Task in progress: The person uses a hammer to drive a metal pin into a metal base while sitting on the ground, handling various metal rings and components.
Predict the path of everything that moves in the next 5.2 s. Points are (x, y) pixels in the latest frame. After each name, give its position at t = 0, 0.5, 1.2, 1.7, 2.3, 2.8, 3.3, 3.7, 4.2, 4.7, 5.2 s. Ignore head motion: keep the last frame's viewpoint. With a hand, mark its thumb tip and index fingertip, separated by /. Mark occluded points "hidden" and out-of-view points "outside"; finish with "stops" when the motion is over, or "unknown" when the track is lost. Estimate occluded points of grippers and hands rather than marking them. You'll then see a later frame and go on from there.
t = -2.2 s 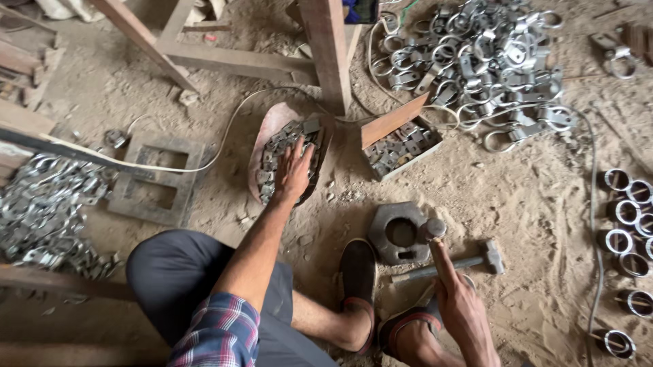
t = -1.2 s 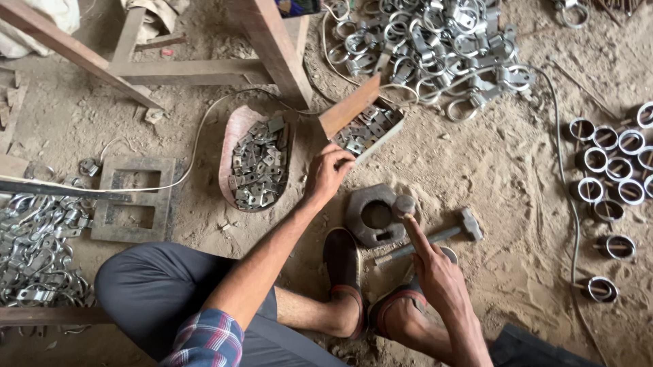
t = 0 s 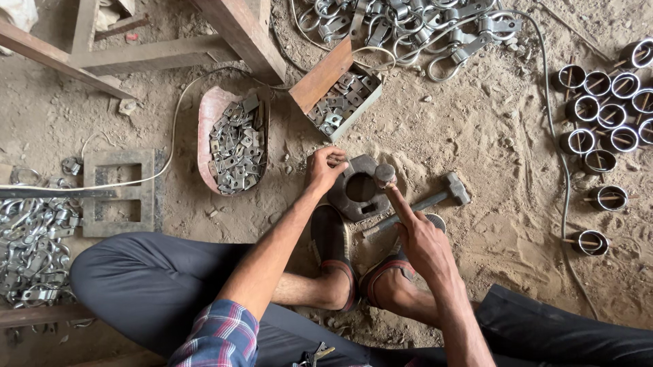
wooden-handled hammer: (395, 195) (391, 195) (357, 175) (355, 164) (358, 186) (352, 146) (362, 183) (401, 180) (383, 184) (382, 195) (377, 184)
small metal plate with hole: (346, 165) (347, 172) (347, 172) (347, 172) (347, 172) (347, 172) (350, 162) (352, 154) (343, 154) (334, 154) (335, 154)
left hand: (346, 164)/(344, 154) (333, 170)/(341, 146) (307, 167)/(308, 150) (313, 170)/(313, 153) (317, 164)/(315, 156) (323, 175)/(324, 159) (344, 170)/(345, 157) (357, 156)/(351, 147) (327, 131)/(320, 122) (336, 153)/(333, 144) (338, 158)/(331, 146)
right hand: (397, 223)/(394, 188) (396, 222)/(388, 187) (364, 196)/(358, 167) (362, 188)/(358, 158) (371, 213)/(354, 179) (353, 174)/(354, 146) (371, 207)/(363, 176) (403, 212)/(405, 173) (390, 219)/(387, 174) (391, 227)/(383, 187) (381, 218)/(379, 177)

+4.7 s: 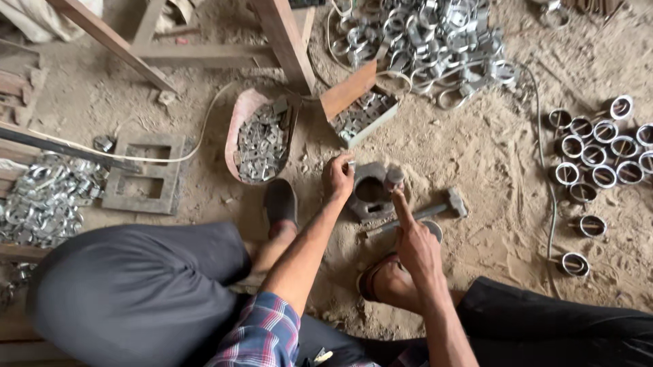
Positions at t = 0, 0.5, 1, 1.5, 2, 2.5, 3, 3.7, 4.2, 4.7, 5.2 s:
wooden-handled hammer: (399, 197) (394, 188) (383, 183) (382, 190) (356, 176) (367, 174) (399, 201) (393, 194) (389, 193) (388, 200) (376, 177)
left hand: (353, 166)/(351, 157) (354, 169)/(350, 159) (362, 181)/(349, 162) (339, 180)/(329, 164) (334, 186)/(318, 168) (335, 187)/(323, 170) (346, 190)/(351, 170) (358, 177)/(355, 159) (355, 177)/(349, 160) (353, 180)/(348, 160) (331, 185)/(321, 179)
right hand: (404, 227)/(401, 189) (395, 219)/(397, 181) (386, 211)/(383, 178) (383, 215)/(384, 186) (356, 195)/(356, 168) (368, 199)/(371, 171) (399, 225)/(409, 193) (397, 216)/(403, 191) (393, 212)/(399, 188) (391, 222)/(400, 198) (375, 194)/(378, 167)

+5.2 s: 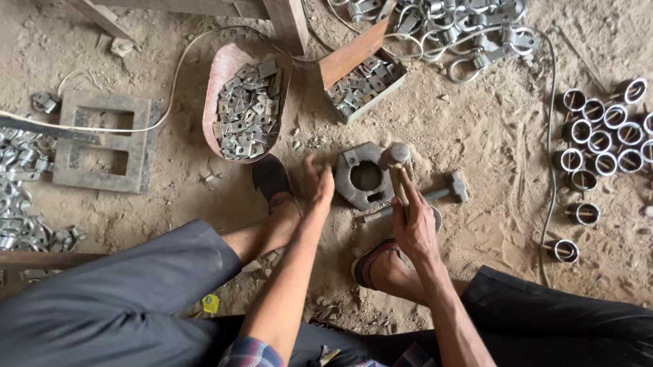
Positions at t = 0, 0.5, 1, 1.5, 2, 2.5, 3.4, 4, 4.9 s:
wooden-handled hammer: (399, 175) (372, 169) (365, 174) (360, 179) (364, 174) (362, 164) (374, 163) (365, 155) (369, 149)
left hand: (328, 163)/(315, 154) (268, 166)/(256, 147) (249, 224)/(238, 203) (312, 235)/(324, 208) (332, 189)/(336, 165) (327, 176)/(332, 157) (309, 168)/(307, 147) (309, 161)/(303, 145) (315, 158)/(318, 146)
right hand: (395, 195)/(403, 164) (371, 194)/(381, 161) (365, 199)/(372, 167) (364, 202)/(368, 169) (362, 201)/(368, 166) (363, 189)/(367, 156) (376, 187)/(377, 152) (367, 180)/(369, 146) (373, 177)/(375, 141)

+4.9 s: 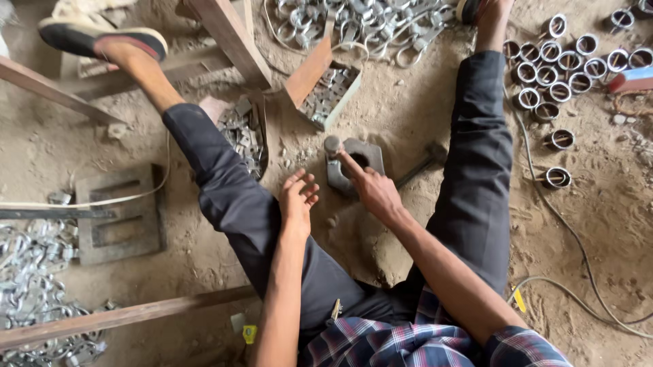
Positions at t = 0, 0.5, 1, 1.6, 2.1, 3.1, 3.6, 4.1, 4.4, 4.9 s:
wooden-handled hammer: (344, 159) (369, 158) (379, 166) (378, 166) (380, 164) (344, 134) (346, 161) (333, 154) (337, 169) (336, 164)
small metal plate with hole: hidden (326, 151) (329, 162) (339, 161) (340, 159) stops
left hand: (303, 183)/(303, 173) (331, 156)/(318, 142) (328, 165)/(325, 162) (335, 154)/(334, 143) (345, 165)/(332, 148) (295, 157)/(291, 150) (294, 170)/(295, 165) (293, 172)/(293, 168) (295, 174)/(295, 168) (290, 171)/(296, 162)
right hand: (355, 181)/(346, 151) (377, 180)/(373, 147) (380, 187)/(380, 152) (379, 187)/(378, 152) (381, 185)/(383, 151) (348, 155)/(343, 124) (353, 180)/(345, 148) (341, 174)/(336, 147) (345, 190)/(335, 161) (344, 186)/(335, 157)

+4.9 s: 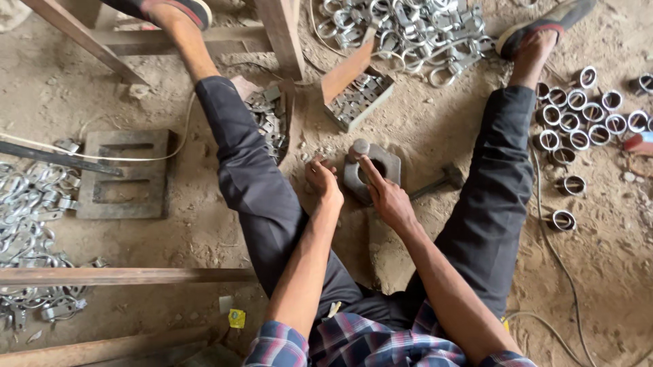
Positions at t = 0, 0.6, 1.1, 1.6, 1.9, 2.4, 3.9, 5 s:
wooden-handled hammer: (365, 163) (369, 151) (373, 134) (375, 152) (389, 146) (384, 144) (361, 144) (392, 169)
small metal plate with hole: (362, 156) (362, 156) (362, 156) (357, 160) (353, 157) (349, 159) hidden hidden
left hand: (313, 162)/(320, 154) (308, 154)/(315, 147) (300, 150)/(307, 144) (357, 161)/(342, 140) (361, 165)/(347, 142) (356, 162)/(347, 146) (314, 151)/(307, 138) (353, 63)/(343, 58)
right hand: (368, 186)/(366, 156) (368, 170)/(374, 140) (372, 154)/(374, 125) (375, 173)/(379, 144) (388, 167)/(396, 139) (381, 165)/(386, 133) (363, 168)/(363, 137) (391, 189)/(402, 159)

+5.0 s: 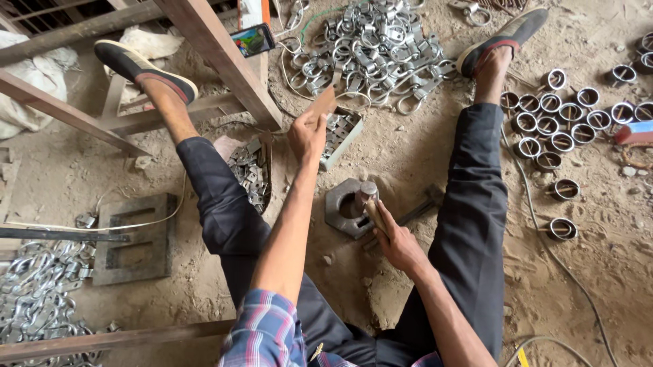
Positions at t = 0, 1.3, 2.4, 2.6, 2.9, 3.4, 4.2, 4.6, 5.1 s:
wooden-handled hammer: (373, 210) (372, 218) (366, 209) (365, 210) (362, 211) (342, 194) (356, 199) (374, 203) (367, 206)
small shiny metal plate with hole: hidden (253, 150) (332, 196) (331, 195) (329, 193) (331, 197) (331, 197) (334, 188) (331, 193)
left hand: (322, 116)/(313, 114) (264, 172)/(264, 170) (330, 192)/(329, 188) (330, 191)/(328, 189) (332, 190)/(329, 189) (302, 186)/(303, 175) (307, 196)/(311, 186) (335, 194)/(335, 187) (336, 197)/(330, 190)
right hand: (375, 231)/(381, 198) (377, 240)/(382, 205) (370, 229)/(373, 199) (369, 230)/(373, 199) (366, 230)/(365, 198) (348, 214)/(339, 186) (359, 214)/(358, 189) (381, 221)/(393, 186) (371, 227)/(392, 187)

